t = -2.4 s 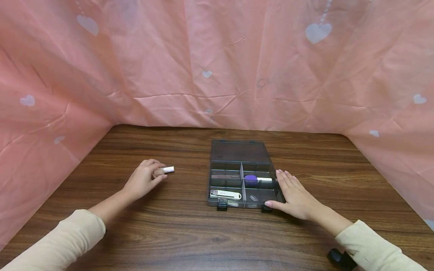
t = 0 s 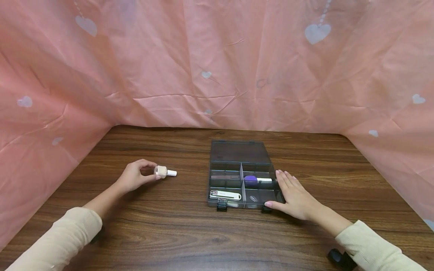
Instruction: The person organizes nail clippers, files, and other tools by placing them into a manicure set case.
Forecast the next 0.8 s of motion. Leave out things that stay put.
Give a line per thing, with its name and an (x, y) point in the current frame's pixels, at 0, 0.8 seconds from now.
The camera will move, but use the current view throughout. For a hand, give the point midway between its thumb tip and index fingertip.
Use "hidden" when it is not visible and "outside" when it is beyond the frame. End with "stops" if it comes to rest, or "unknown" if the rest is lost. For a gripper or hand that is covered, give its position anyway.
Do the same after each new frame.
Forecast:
pale pink nail polish bottle: (163, 172) (176, 167)
left hand: (162, 171) (176, 166)

